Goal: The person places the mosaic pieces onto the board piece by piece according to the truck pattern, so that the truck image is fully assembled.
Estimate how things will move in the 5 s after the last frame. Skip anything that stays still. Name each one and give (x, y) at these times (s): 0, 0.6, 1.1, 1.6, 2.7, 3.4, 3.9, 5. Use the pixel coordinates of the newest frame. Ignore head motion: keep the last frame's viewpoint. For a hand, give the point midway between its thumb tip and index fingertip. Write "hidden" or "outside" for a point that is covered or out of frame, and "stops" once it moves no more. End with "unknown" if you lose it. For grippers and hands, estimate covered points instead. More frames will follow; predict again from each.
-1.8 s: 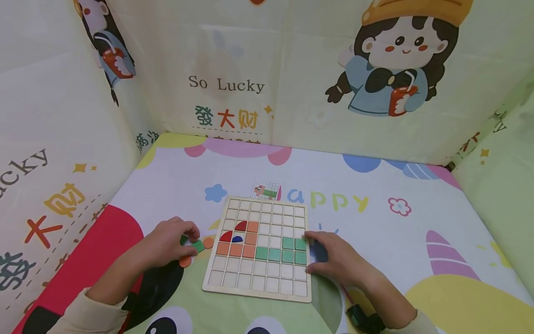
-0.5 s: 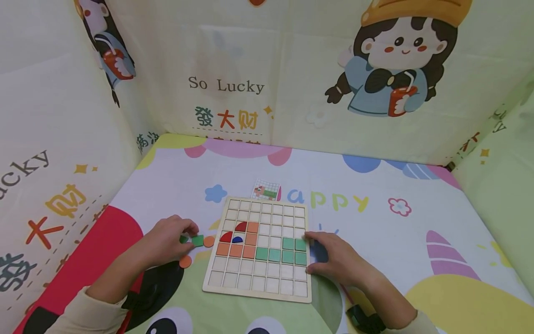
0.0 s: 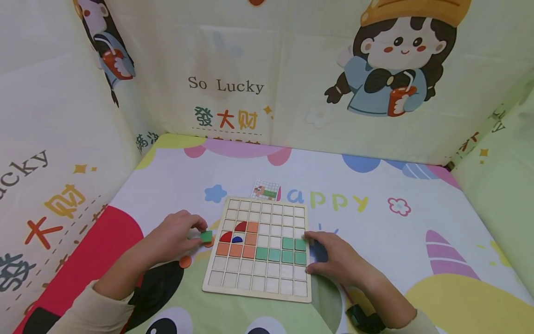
green square tile: (206, 237) (237, 232) (254, 234) (265, 238) (272, 240) stops
left hand: (202, 241) (233, 235) (253, 236) (263, 238) (271, 240) stops

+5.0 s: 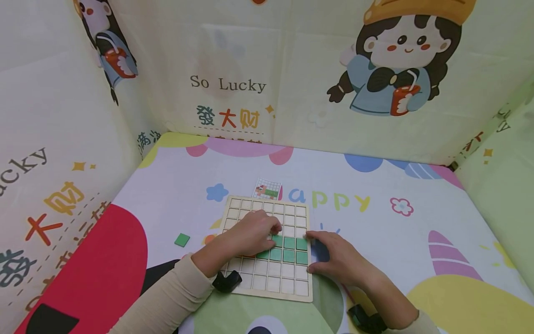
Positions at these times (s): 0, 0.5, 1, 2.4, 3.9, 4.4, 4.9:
green square tile: (182, 239) (182, 239) (182, 239) (182, 239) (187, 235) (201, 231) (218, 232)
left hand: (276, 241) (266, 235) (244, 231) (191, 239) (180, 241) (196, 237) (213, 236)

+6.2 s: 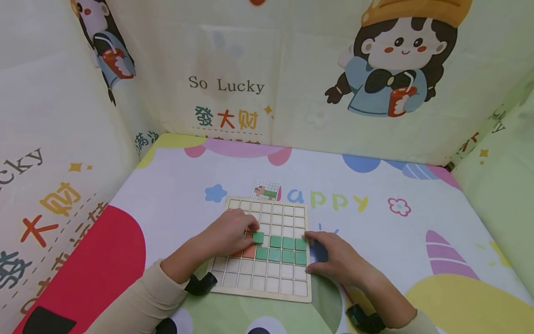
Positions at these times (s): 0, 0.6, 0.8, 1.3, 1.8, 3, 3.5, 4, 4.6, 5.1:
left hand: (255, 239) (258, 239) (259, 239) (261, 239) (260, 240) (261, 240) (263, 242) (264, 243) (261, 237) (244, 229)

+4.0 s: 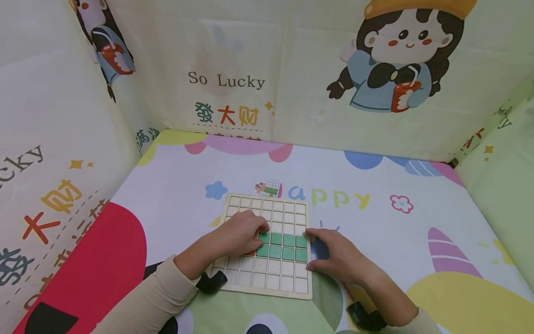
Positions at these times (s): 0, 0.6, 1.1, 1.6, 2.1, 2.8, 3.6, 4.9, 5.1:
left hand: (264, 240) (262, 235) (245, 227) (225, 227) (210, 235) (208, 241) (209, 241) (207, 234) (208, 234)

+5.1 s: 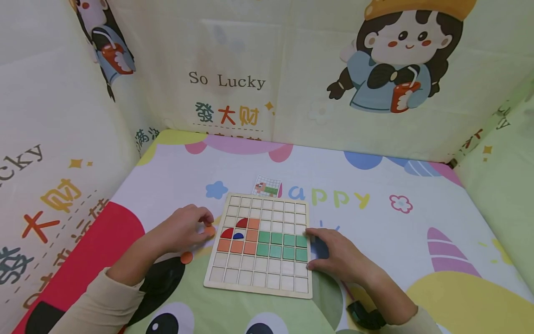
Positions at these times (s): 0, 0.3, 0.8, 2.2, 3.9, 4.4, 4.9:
orange round piece: (210, 231) (214, 236) (220, 244) (230, 258) (234, 261) stops
left hand: (209, 233) (213, 239) (220, 248) (229, 261) (234, 264) (232, 262) (230, 258)

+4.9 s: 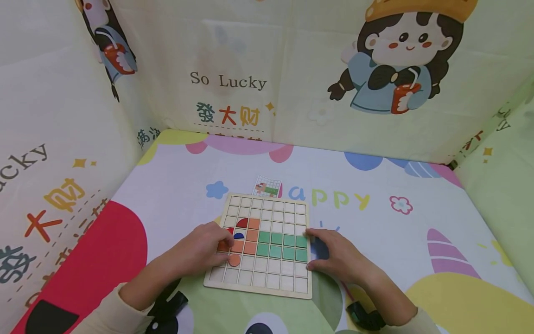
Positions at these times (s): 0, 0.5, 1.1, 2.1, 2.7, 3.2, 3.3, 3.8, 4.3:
orange round piece: hidden hidden (186, 259) (187, 255) (193, 249) (213, 248) (216, 248) (235, 252) (250, 253)
left hand: (230, 257) (216, 249) (198, 251) (189, 262) (195, 256) (214, 252) (217, 253) (236, 255) (253, 256)

